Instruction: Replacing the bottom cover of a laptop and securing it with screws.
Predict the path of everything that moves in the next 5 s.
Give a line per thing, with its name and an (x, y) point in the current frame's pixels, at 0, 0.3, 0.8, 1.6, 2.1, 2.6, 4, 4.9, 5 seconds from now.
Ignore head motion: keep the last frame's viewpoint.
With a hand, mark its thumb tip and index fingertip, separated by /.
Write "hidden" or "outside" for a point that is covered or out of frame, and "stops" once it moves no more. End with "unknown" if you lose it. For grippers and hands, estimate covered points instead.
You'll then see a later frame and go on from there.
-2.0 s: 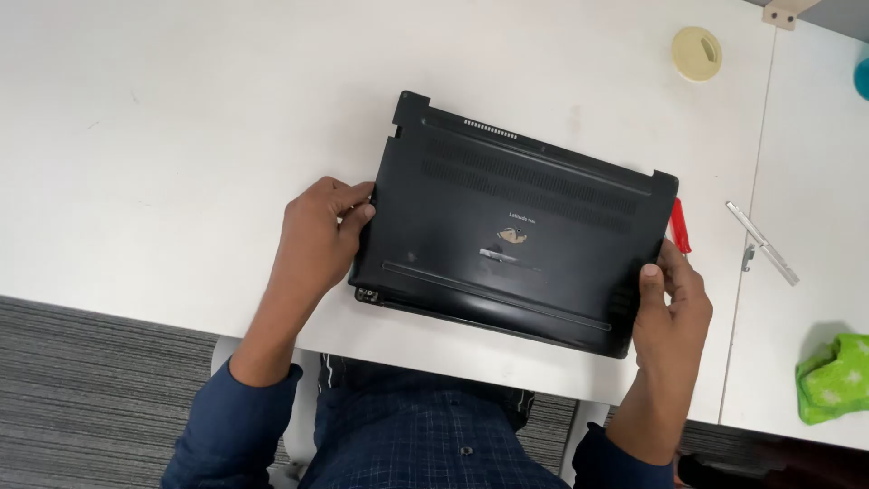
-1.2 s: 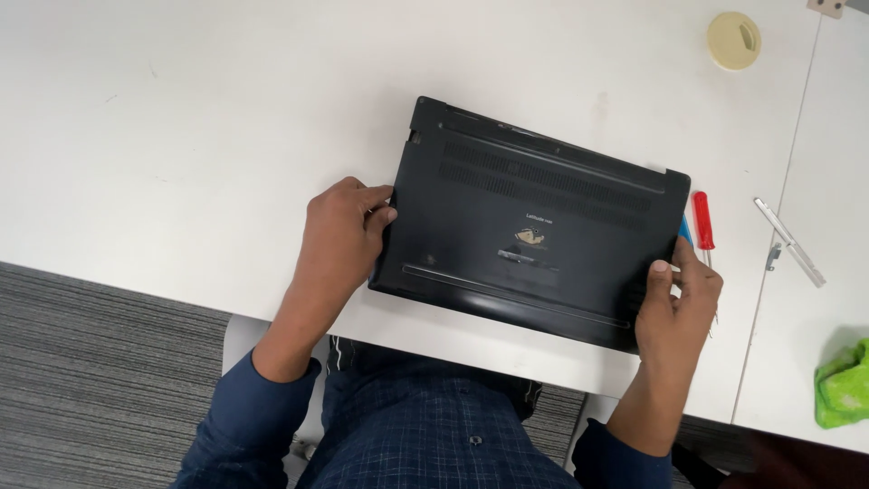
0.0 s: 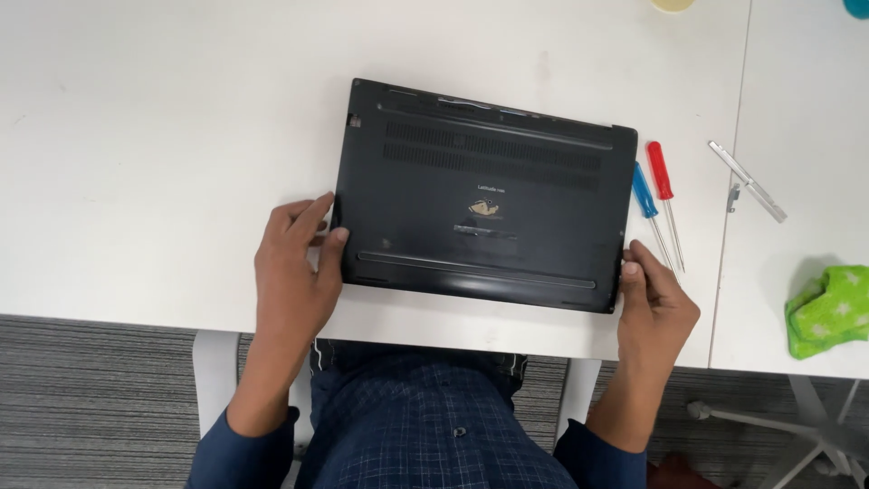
black laptop bottom cover: (486, 198) (486, 197) (490, 193) (489, 187) (479, 184) (481, 180) (483, 188) (491, 199) (492, 196)
left hand: (339, 228)/(329, 193) (340, 276)/(326, 240) (343, 262)/(332, 249) (372, 255)/(354, 215) (562, 295)/(585, 262) (563, 279)/(576, 255) (550, 321)/(562, 250) (431, 200)/(366, 147) (428, 189)/(365, 146)
right hand: (630, 260)/(638, 244) (609, 304)/(623, 285) (607, 301)/(618, 288) (614, 296)/(616, 286) (617, 294)/(618, 282) (618, 286)/(619, 282) (610, 278)/(632, 276) (526, 239)/(607, 190) (524, 237)/(609, 188)

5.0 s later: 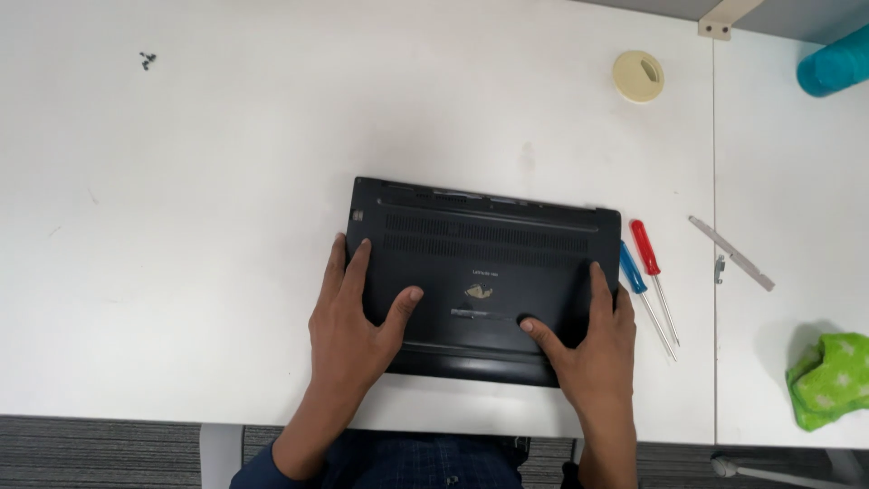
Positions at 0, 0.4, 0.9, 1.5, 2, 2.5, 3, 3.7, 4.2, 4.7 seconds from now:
black laptop bottom cover: (483, 285) (478, 283) (463, 299) (462, 302) (470, 289) (476, 304) (474, 297) (510, 240) (571, 197) (534, 233)
left hand: (420, 287)/(362, 246) (413, 276)/(358, 222) (409, 246)/(395, 196) (413, 237)/(398, 198) (363, 243)/(331, 215) (371, 265)/(338, 252) (349, 231)/(353, 208) (463, 104)/(478, 84) (348, 43)/(359, 37) (407, 275)/(427, 256)
right hand: (518, 321)/(596, 269) (552, 293)/(617, 257) (572, 285)/(606, 265) (574, 287)/(607, 268) (598, 281)/(608, 276) (608, 294)/(615, 293) (617, 311)/(636, 296) (598, 217)/(578, 217) (651, 247)/(627, 238) (557, 311)/(555, 287)

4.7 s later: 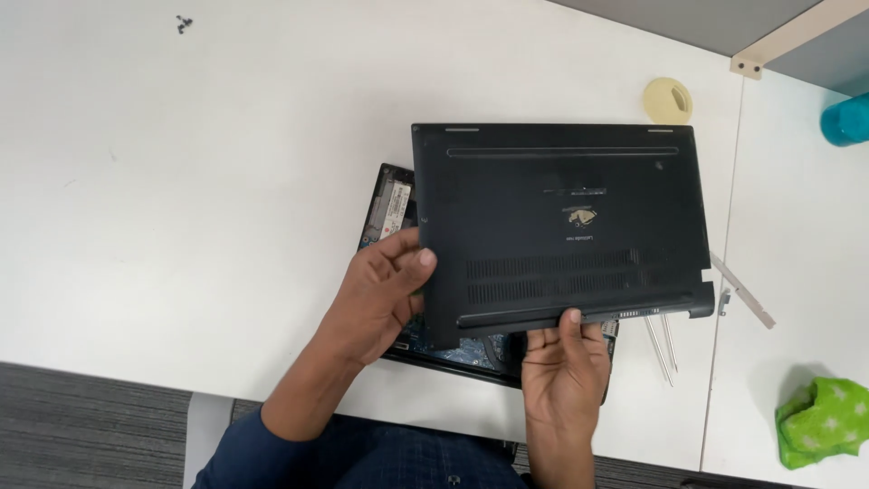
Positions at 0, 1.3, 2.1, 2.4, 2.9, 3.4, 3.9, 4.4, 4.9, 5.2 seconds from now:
black laptop bottom cover: (562, 228) (501, 277) (494, 279) (492, 279) (493, 278) (487, 295) (486, 297) (476, 305) (480, 292) (483, 295)
left hand: (432, 253)/(452, 238) (359, 268)/(357, 228) (358, 277)/(349, 235) (359, 279)/(350, 238) (363, 280)/(345, 249) (363, 295)/(368, 183) (374, 264)/(360, 169) (377, 230)/(371, 169) (386, 205)/(425, 153) (506, 269)/(546, 234)
right hand: (574, 311)/(573, 287) (616, 333)/(632, 312) (608, 342)/(618, 323) (607, 337)/(619, 320) (606, 339)/(620, 322) (576, 323)/(591, 263) (516, 286)/(527, 214) (507, 292)/(527, 221) (487, 317)/(513, 268) (498, 317)/(521, 274)

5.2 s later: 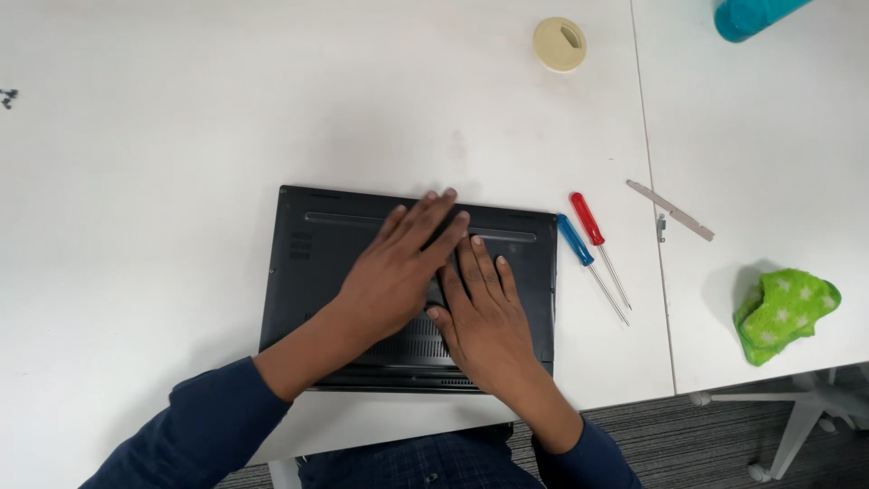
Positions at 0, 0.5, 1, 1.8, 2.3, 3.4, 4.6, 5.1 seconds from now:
black laptop bottom cover: (410, 289) (409, 293) (409, 288) (407, 303) (415, 299) (434, 284) (407, 290) (402, 293)
blue-handled screwdriver: (589, 265) (589, 265) (589, 265) (589, 265) (589, 265) (589, 265) (589, 260) (637, 272)
left hand: (425, 257)/(453, 211) (468, 309)/(462, 243) (469, 328)/(469, 262) (471, 348)/(529, 244) (475, 328)/(527, 246) (488, 390)/(492, 295) (490, 402)/(483, 338) (497, 401)/(483, 337)
right hand: (432, 306)/(445, 256) (473, 314)/(496, 258) (629, 298)/(603, 253) (462, 358)/(494, 298) (504, 334)/(513, 280) (511, 395)/(518, 349) (595, 262)/(606, 250) (662, 258)/(651, 242)

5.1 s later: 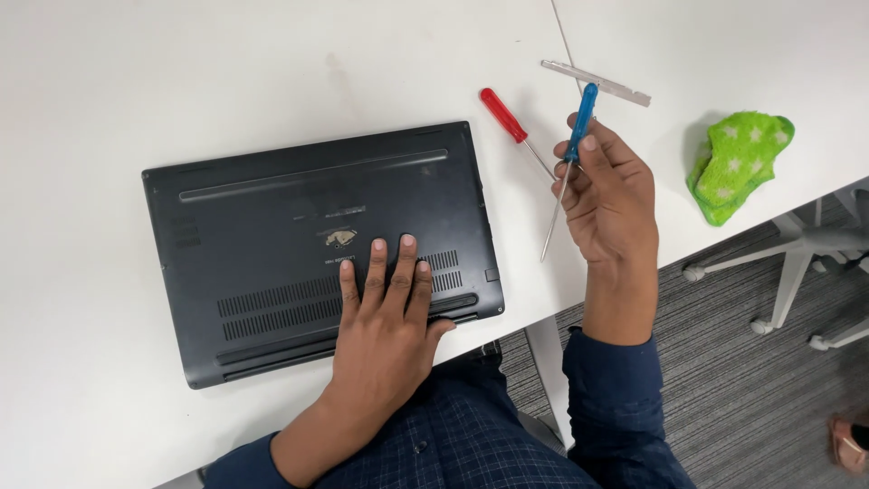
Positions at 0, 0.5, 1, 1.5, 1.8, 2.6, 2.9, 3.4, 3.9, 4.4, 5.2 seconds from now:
black laptop bottom cover: (326, 250) (329, 248) (338, 218) (308, 225) (300, 230) (287, 232) stops
blue-handled screwdriver: (570, 160) (588, 188) (637, 261) (576, 277) (555, 282) (516, 292) (507, 293) (506, 296) (508, 298) (499, 294) (478, 290)
left hand: (452, 331)/(424, 272) (464, 334)/(429, 271) (476, 283)/(436, 226) (466, 279)/(410, 226) (442, 275)/(465, 233) (460, 268)/(466, 243) stops
right hand: (585, 137)/(575, 123) (593, 187)/(660, 136) (621, 260)/(708, 262) (569, 266)/(644, 259) (565, 263)/(639, 255) (552, 274)/(582, 260) (550, 274)/(577, 254) (549, 273)/(576, 252) (544, 281)/(568, 273) (544, 275)/(573, 262) (527, 263)/(576, 228)

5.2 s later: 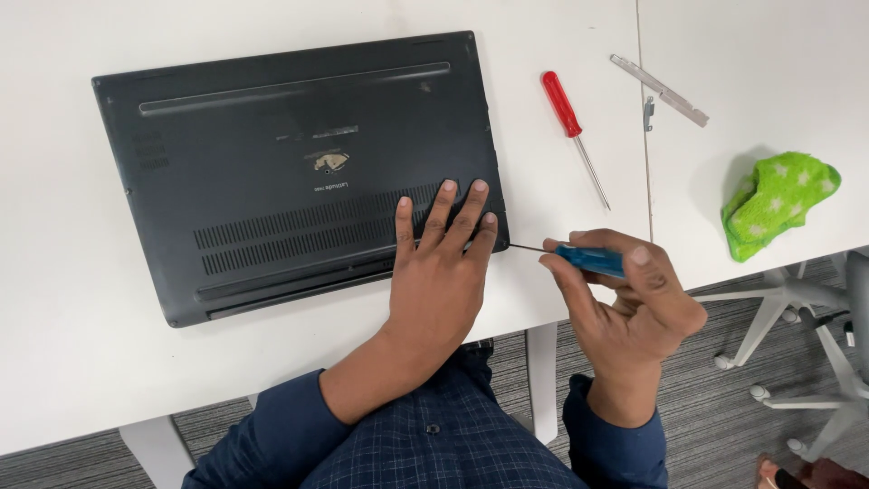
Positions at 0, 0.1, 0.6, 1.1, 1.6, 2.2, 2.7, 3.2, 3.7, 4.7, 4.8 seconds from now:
black laptop bottom cover: (306, 174) (305, 173) (302, 175) (333, 176) stops
blue-handled screwdriver: (562, 253) (560, 254) (567, 252) (573, 243) (564, 259) (578, 266) (571, 264) (576, 261) (568, 261) stops
left hand: (477, 249)/(488, 226) (477, 248)/(487, 225) (475, 248)/(487, 224) (576, 264)/(575, 240) (556, 263)/(567, 257) (568, 266)/(583, 259) (559, 268)/(567, 261) (558, 270)/(563, 260) (565, 279)/(567, 258) (568, 292)/(568, 259) (570, 284)/(563, 258)
right hand: (558, 255)/(631, 224) (557, 262)/(634, 225) (578, 246)/(650, 273) (575, 235)/(633, 244) (587, 264)/(590, 249) (578, 273)/(583, 241) (583, 274)/(581, 238) (581, 263)/(595, 227) (552, 271)/(594, 239) (563, 268)/(583, 250) (554, 262)/(586, 243)

